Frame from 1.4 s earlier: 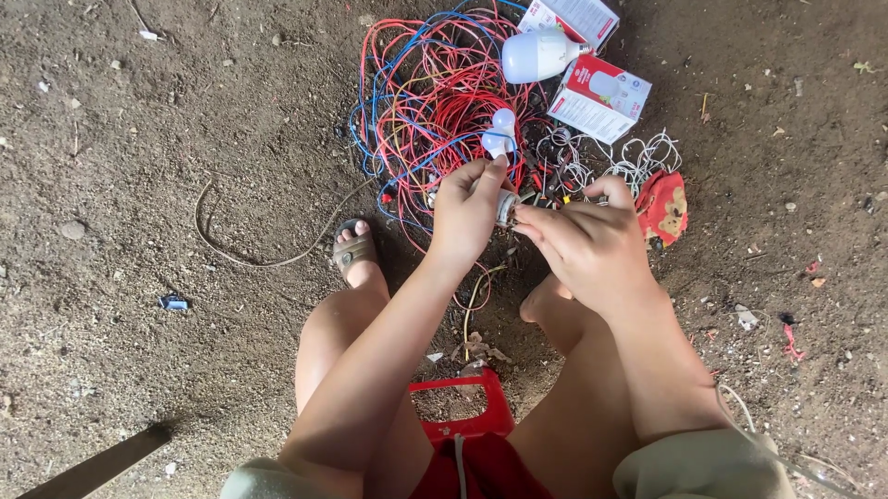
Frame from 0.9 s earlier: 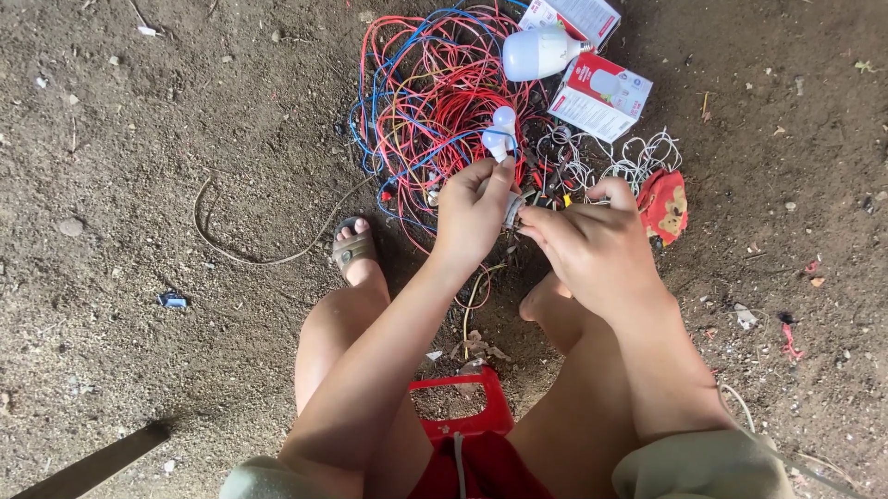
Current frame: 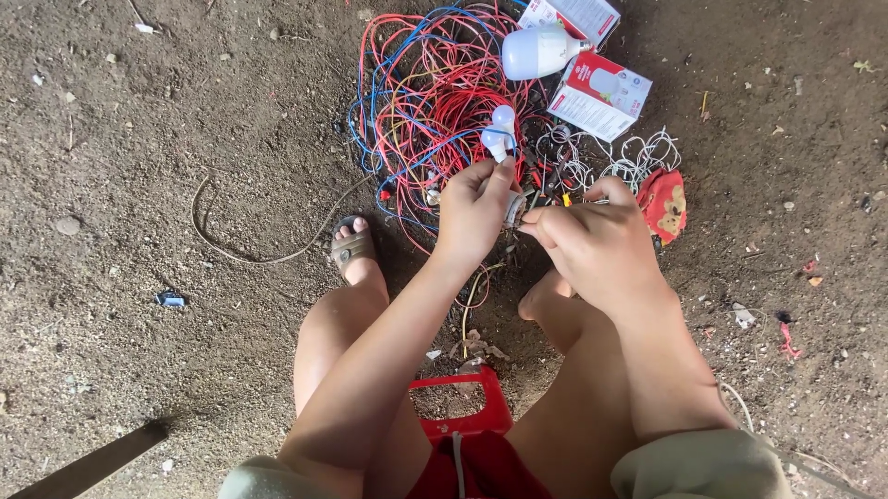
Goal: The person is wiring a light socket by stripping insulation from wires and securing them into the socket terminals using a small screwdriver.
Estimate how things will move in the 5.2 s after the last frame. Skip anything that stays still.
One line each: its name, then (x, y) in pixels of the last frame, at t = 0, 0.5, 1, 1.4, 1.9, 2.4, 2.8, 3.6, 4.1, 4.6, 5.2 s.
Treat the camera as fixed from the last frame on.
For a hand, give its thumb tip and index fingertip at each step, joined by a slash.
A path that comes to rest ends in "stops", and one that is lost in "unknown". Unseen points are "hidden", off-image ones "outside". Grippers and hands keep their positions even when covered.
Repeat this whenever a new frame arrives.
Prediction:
left hand: (504, 161)/(521, 191) (509, 166)/(525, 198) (516, 171)/(530, 196) (516, 168)/(529, 191) (521, 180)/(530, 204) stops
right hand: (535, 218)/(557, 245) (533, 228)/(565, 243) (532, 220)/(529, 220) (533, 209)/(529, 209) (526, 210)/(516, 211) (526, 215)/(519, 217) (525, 217)/(520, 218) (533, 218)/(523, 223) (533, 222)/(519, 213) (526, 225)/(517, 220) (535, 222)/(526, 222)

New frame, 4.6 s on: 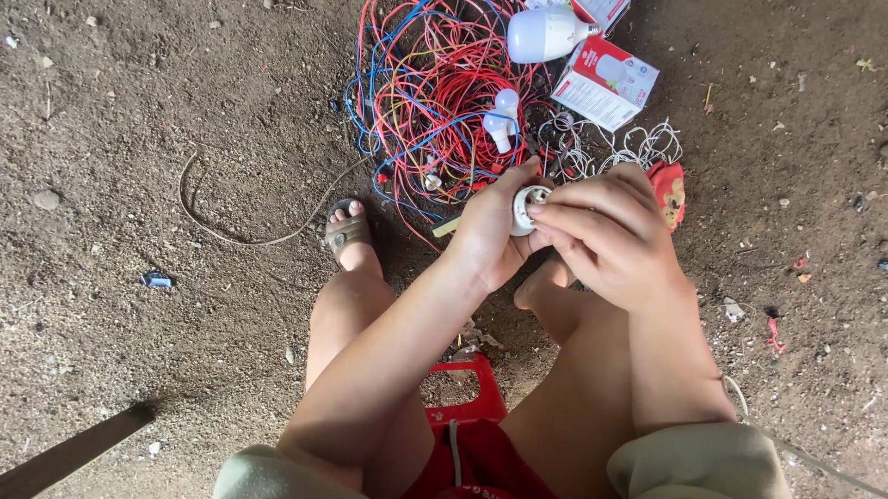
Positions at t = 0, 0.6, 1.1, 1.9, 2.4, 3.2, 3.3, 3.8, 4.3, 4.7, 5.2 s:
left hand: (533, 162)/(548, 188) (535, 162)/(550, 189) (535, 163)/(552, 191) (534, 162)/(548, 191) (530, 158)/(546, 187) (526, 158)/(542, 183) (525, 157)/(543, 183) (525, 159)/(539, 185) (523, 159)/(540, 185) (517, 160)/(533, 183) (515, 152)/(533, 179)
right hand: (545, 218)/(536, 212) (554, 215)/(545, 214) (552, 210)/(550, 215) (560, 209)/(547, 223) (560, 222)/(541, 230) (532, 267)/(532, 232) (530, 270)/(532, 232) (537, 250)/(536, 227) (535, 274)/(529, 225) (541, 279)/(522, 223) (540, 270)/(528, 225)

